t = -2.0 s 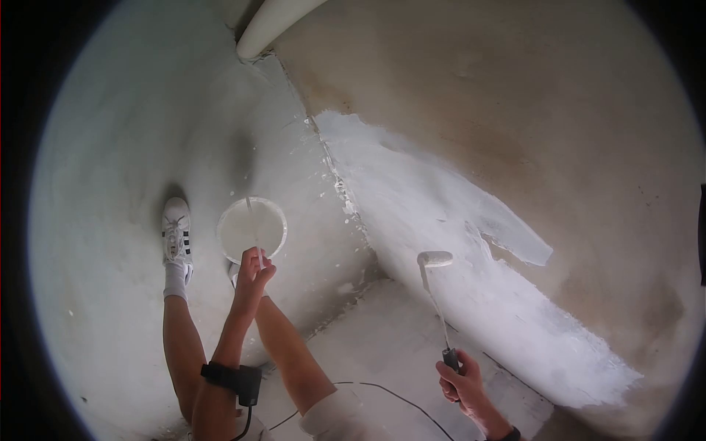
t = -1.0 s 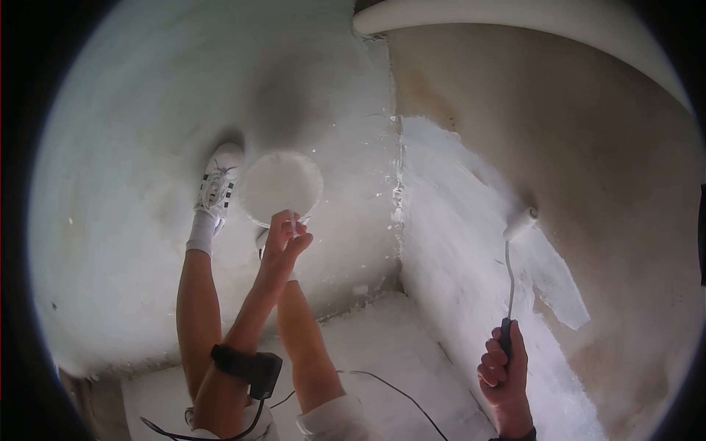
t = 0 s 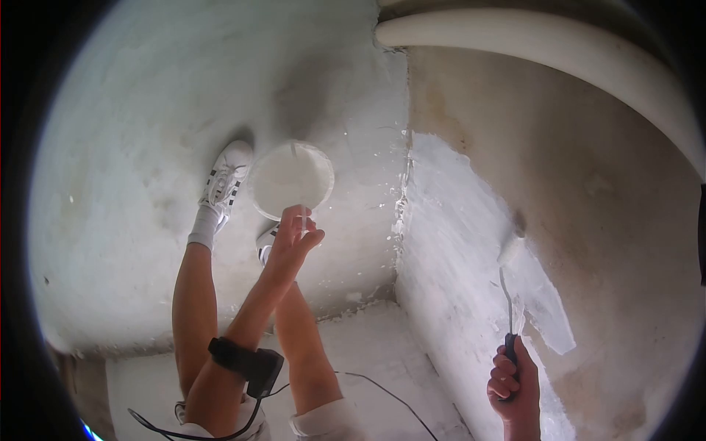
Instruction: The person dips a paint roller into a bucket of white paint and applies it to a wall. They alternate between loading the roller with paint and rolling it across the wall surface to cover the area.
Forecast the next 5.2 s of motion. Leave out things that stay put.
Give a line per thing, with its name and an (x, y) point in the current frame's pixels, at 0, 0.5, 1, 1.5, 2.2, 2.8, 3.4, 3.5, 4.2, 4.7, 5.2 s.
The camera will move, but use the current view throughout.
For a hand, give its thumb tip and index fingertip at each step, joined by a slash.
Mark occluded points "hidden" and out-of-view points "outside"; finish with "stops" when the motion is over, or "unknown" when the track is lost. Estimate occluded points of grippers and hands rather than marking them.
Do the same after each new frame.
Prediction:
white paint bucket: (291, 180) (284, 178) (291, 185) (289, 173) (315, 194) (311, 197) (318, 205) (324, 207) (330, 228) (353, 181) (372, 263)
small paint roller with black handle: (512, 249) (403, 161) (401, 164) (404, 165) (432, 184) (420, 191) (441, 228) (435, 224) (387, 206) (411, 233) (434, 260)
left hand: (322, 233)/(311, 212) (312, 236)/(302, 216) (313, 235)/(303, 215) (306, 230)/(299, 205) (338, 256)/(328, 233) (332, 258)/(322, 235) (340, 261)/(329, 239) (342, 261)/(331, 239) (331, 273)/(322, 252) (320, 220)/(309, 202) (365, 280)/(354, 257)
right hand: (520, 336)/(509, 351) (403, 187)/(402, 194) (398, 190)/(395, 197) (397, 193)/(394, 199) (436, 232)/(432, 243) (420, 229)/(417, 240) (441, 279)/(435, 293) (435, 274)/(430, 287) (386, 255)/(378, 267) (378, 249)/(376, 246) (416, 275)/(413, 272)

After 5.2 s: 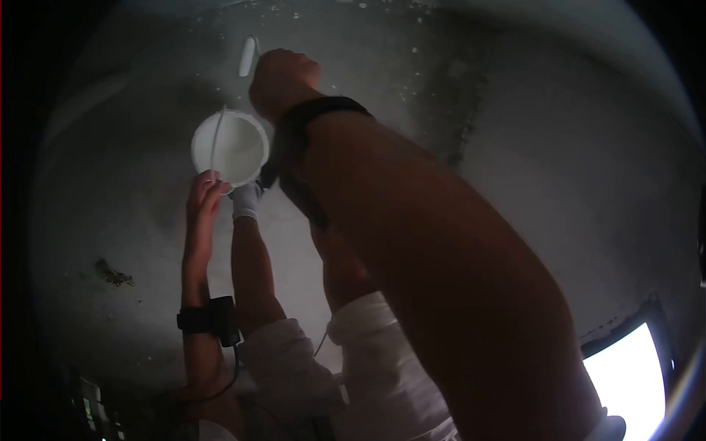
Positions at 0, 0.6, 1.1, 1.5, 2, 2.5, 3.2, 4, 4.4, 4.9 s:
white paint bucket: (231, 148) (168, 210) hidden hidden hidden hidden hidden hidden hidden hidden
small paint roller with black handle: (247, 56) (355, 44) hidden hidden hidden hidden hidden hidden hidden hidden
left hand: (217, 182)/(215, 172) (167, 284)/(161, 257) unknown
right hand: (263, 86)/(272, 79) (422, 174)/(418, 180) unknown

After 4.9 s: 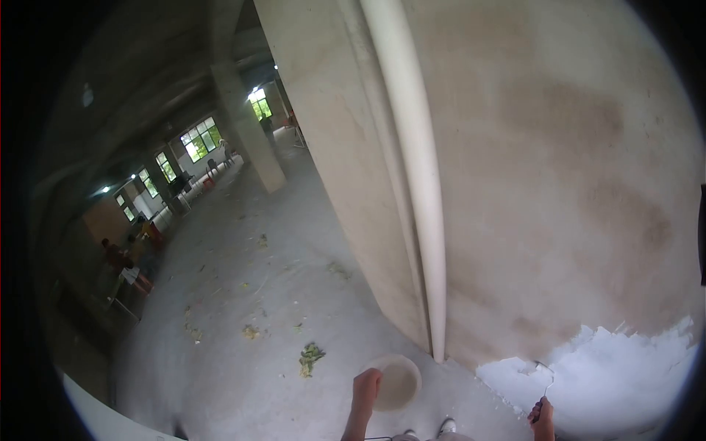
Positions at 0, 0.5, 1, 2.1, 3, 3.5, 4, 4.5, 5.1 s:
white paint bucket: (393, 383) (390, 391) (375, 396) (453, 378) (440, 367) (449, 365) (457, 363) (463, 361) (452, 349)
small paint roller with black handle: (543, 369) (563, 362) (575, 349) (530, 368) (579, 350) (565, 357) (555, 361) (546, 365) (551, 353)
left hand: (378, 380)/(379, 384) (376, 384)/(375, 386) (365, 385)/(361, 394) (434, 372)/(433, 384) (437, 348)/(431, 358) unknown
right hand: (543, 397)/(541, 405) (560, 401)/(552, 411) (569, 400)/(557, 408) (528, 392)/(522, 398) (577, 395)/(570, 400) unknown

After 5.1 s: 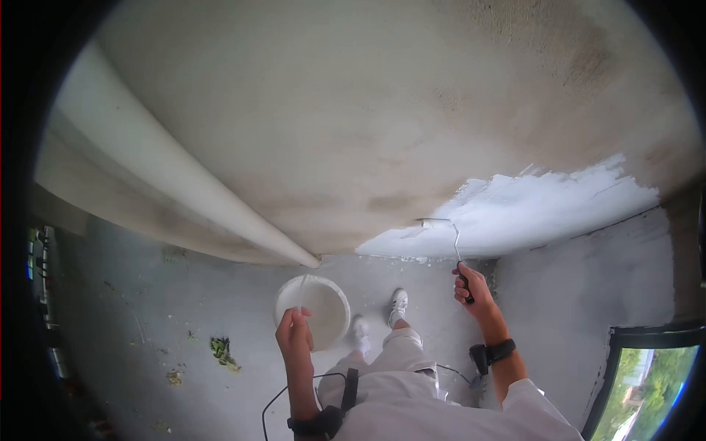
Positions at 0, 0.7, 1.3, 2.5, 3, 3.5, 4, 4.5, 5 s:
white paint bucket: (313, 312) (335, 336) (391, 301) (469, 266) (463, 273) (406, 319) (352, 357) (348, 365) (358, 371)
small paint roller with black handle: (437, 224) (471, 218) (471, 229) (549, 239) (551, 237) (572, 201) (576, 204) (576, 259) (519, 301)
left hand: (296, 311)/(310, 317) (304, 327)/(313, 333) (368, 293)/(370, 298) (461, 247)/(457, 257) (448, 257)/(446, 268) (380, 314)/(385, 323) (321, 348)/(330, 350) (314, 362)/(326, 364) (333, 363)/(342, 370)
right hand: (462, 264)/(456, 273) (486, 274)/(474, 280) (477, 267)/(465, 274) (533, 273)/(524, 277) (540, 289)/(530, 291) (566, 283)/(549, 287) (568, 278)/(557, 293) (525, 329)/(526, 342) (487, 361)/(486, 368)

